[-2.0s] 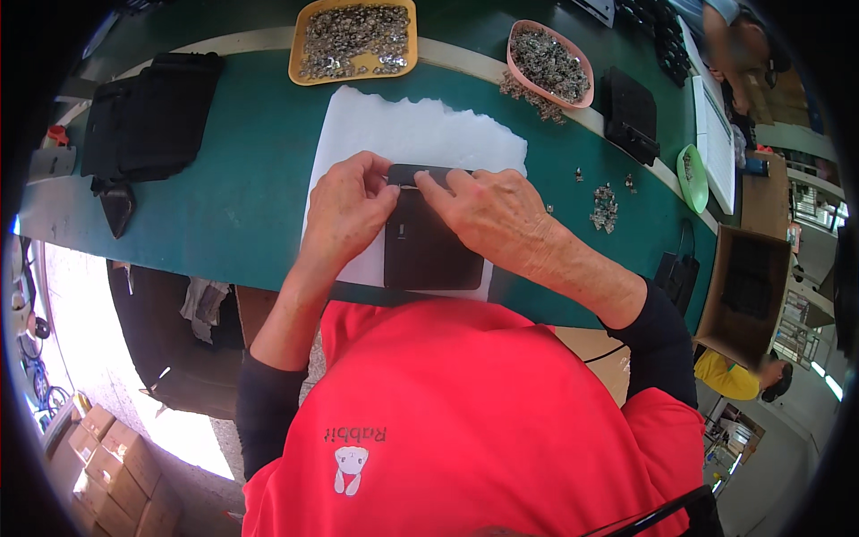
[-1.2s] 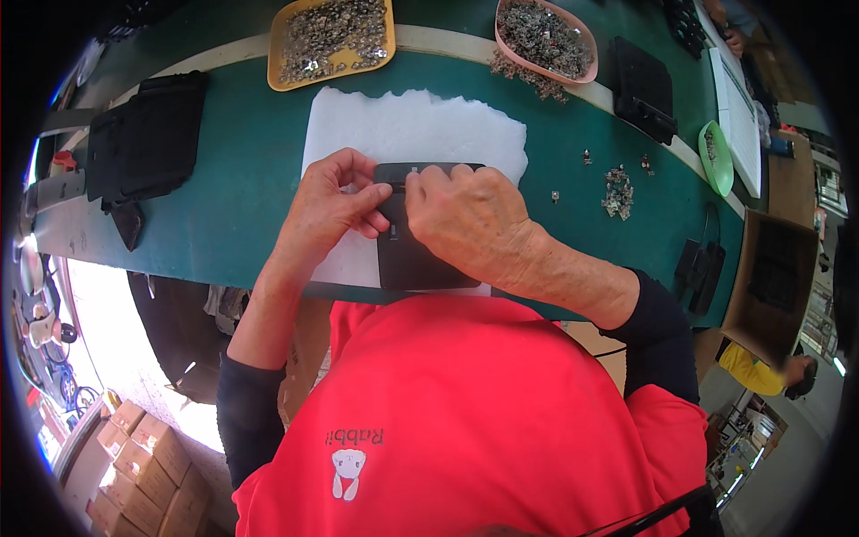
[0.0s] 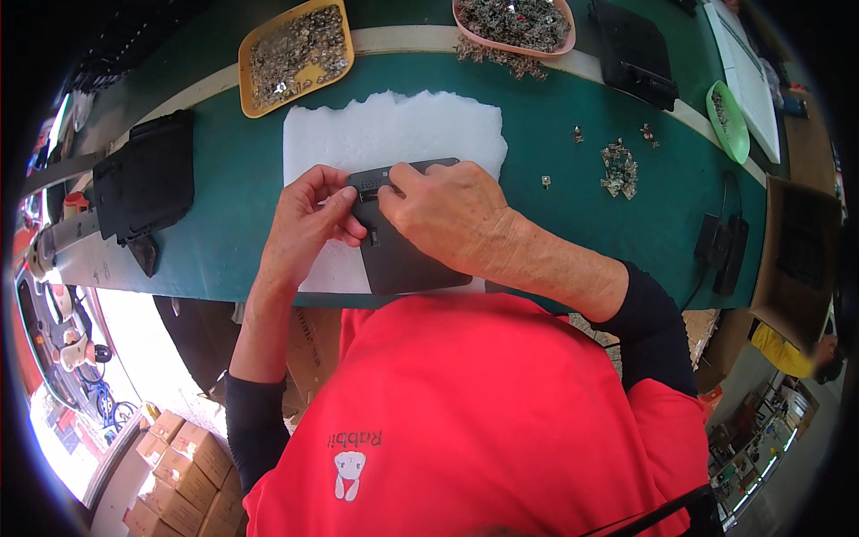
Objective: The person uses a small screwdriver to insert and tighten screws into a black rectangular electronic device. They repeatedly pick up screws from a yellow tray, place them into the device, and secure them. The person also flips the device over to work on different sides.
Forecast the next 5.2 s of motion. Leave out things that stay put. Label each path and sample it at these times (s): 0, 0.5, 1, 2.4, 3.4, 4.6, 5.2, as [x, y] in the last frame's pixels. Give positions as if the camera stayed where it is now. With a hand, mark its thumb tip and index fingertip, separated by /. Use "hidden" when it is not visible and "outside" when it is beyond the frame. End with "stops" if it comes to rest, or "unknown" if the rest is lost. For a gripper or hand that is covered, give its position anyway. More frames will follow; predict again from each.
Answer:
black rectangular plastic device panel: [405, 236] [408, 233] [412, 230] [359, 181] stops
small screwdriver with a yellowish handle: [376, 193] [385, 196] [382, 195] [505, 135] [431, 206] [435, 208] [475, 141]
left hand: [354, 191]/[356, 186] [362, 192]/[358, 186] [362, 196]/[361, 185] [330, 167]/[325, 153] [405, 217]/[401, 206] [401, 219]/[393, 199] [416, 217]/[407, 186]
right hand: [411, 211]/[409, 204] [418, 211]/[415, 203] [418, 208]/[415, 199] [492, 140]/[481, 126] [460, 210]/[457, 209] [457, 216]/[450, 206] [459, 148]/[445, 143]

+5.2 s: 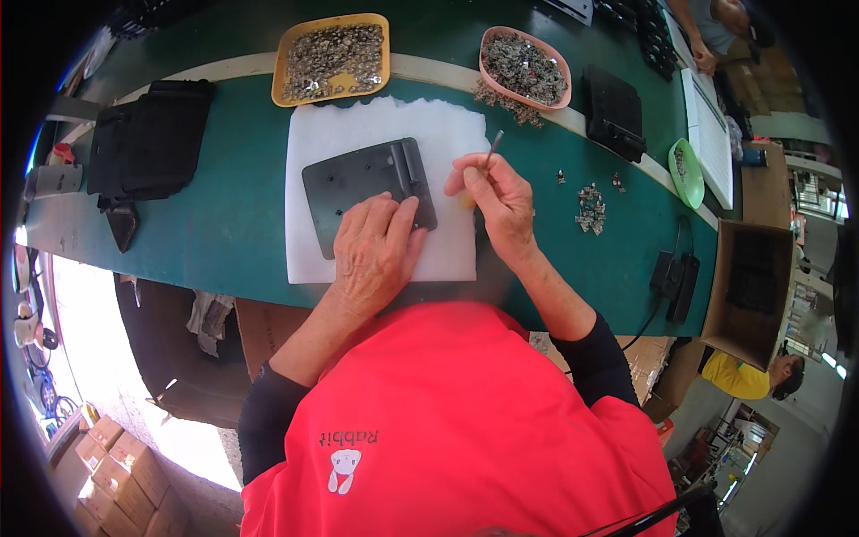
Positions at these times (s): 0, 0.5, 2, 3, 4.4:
black rectangular plastic device panel: [365, 191] [366, 193] [370, 196] [416, 172] [648, 132]
small screwdriver with a yellowish handle: [482, 169] [460, 218] [389, 131] [501, 195] hidden
left hand: [414, 232]/[414, 200] [416, 229]/[417, 202] [428, 231]/[421, 196] [466, 236]/[468, 196] [160, 99]/[144, 89]
right hand: [468, 173]/[455, 167] [433, 206]/[430, 182] [380, 148]/[400, 141] [471, 205]/[458, 197] [667, 101]/[660, 98]

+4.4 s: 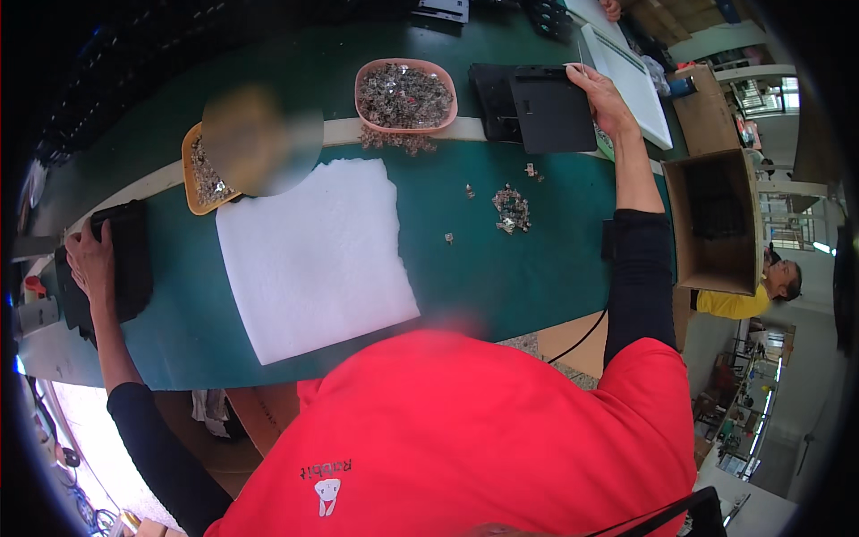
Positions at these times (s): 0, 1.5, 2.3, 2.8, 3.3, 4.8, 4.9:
black rectangular plastic device panel: [553, 110] [517, 103] stops
black rectangular plastic device panel: [123, 258] [217, 259] [302, 248] [327, 235] [328, 245] [351, 297] [351, 296]
small screwdriver with a yellowish handle: hidden hidden [471, 188] [443, 220] [457, 228] [386, 242] [387, 246]
small metal fastener: [448, 238] [448, 238] [428, 238] [414, 238] [422, 257] [349, 237] [351, 237]
left hand: [100, 225]/[85, 219] [192, 227]/[170, 232] [308, 286]/[324, 257] [357, 296]/[368, 264] [367, 249]/[376, 223] [321, 302]/[320, 286] [321, 303]/[320, 287]
right hand: [567, 68]/[561, 68] [566, 65]/[568, 66] [470, 197]/[473, 192] [425, 236]/[426, 234] [429, 256]/[428, 254] [360, 239]/[360, 230] [362, 241]/[362, 234]

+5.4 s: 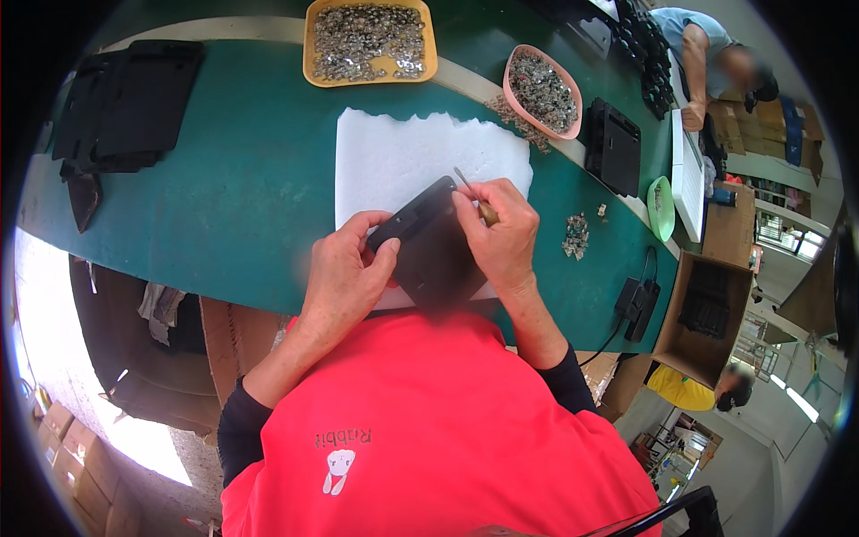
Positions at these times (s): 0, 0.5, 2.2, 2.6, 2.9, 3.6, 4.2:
black rectangular plastic device panel: [429, 247] [433, 247] [433, 244] [432, 246] [434, 244] [403, 225] [406, 230]
small screwdriver with a yellowish handle: [479, 201] [482, 180] [470, 181] [467, 182] [468, 168] [425, 175] [419, 174]
left hand: [391, 242]/[389, 223] [391, 244]/[389, 225] [390, 244]/[389, 219] [390, 244]/[390, 221] [390, 235]/[390, 218] [402, 196]/[383, 147] [408, 202]/[391, 153]
right hand: [457, 198]/[465, 193] [464, 189]/[471, 193] [463, 183]/[470, 184] [454, 186]/[462, 185] [447, 185]/[455, 178] [448, 201]/[435, 169] [445, 216]/[431, 170]

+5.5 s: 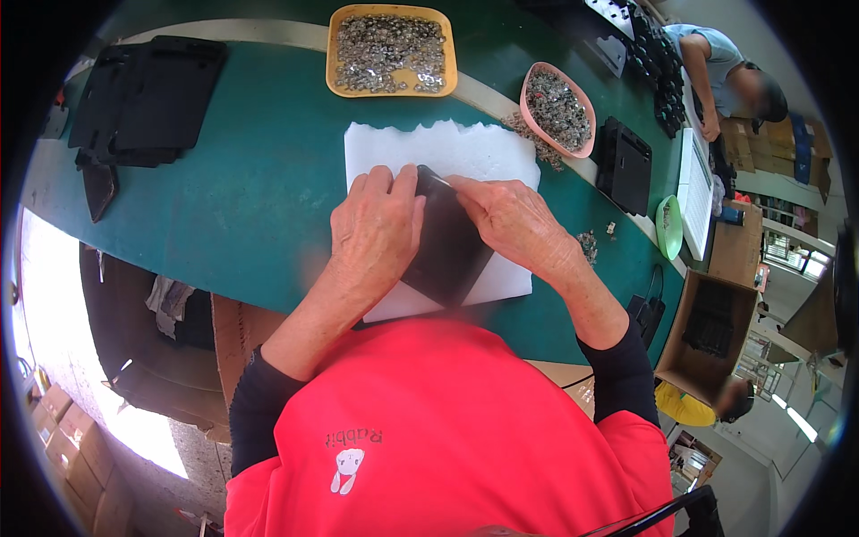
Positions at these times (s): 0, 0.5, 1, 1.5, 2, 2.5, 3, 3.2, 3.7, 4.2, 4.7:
right hand: [480, 204]/[454, 181] [479, 215]/[451, 182] [483, 218]/[456, 185] [485, 219]/[458, 184] [479, 223]/[461, 188] [475, 216]/[452, 177] [450, 207]/[457, 207] [450, 204]/[456, 207] [456, 188]/[457, 185] [473, 188]/[465, 185] [474, 202]/[468, 194]

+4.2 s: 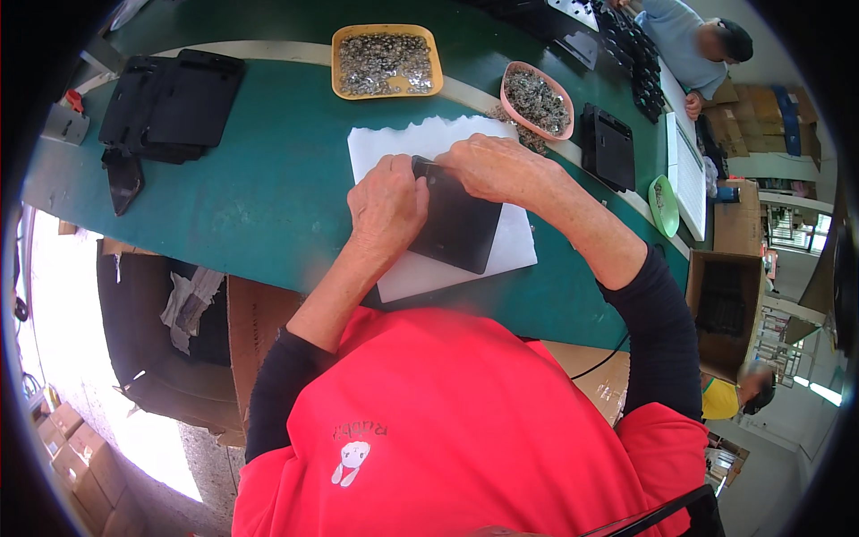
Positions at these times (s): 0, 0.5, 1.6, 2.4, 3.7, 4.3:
right hand: [466, 173]/[460, 173] [468, 185]/[463, 180] [481, 188]/[460, 173] [483, 189]/[455, 166] [481, 198]/[457, 168] [476, 198]/[458, 169]

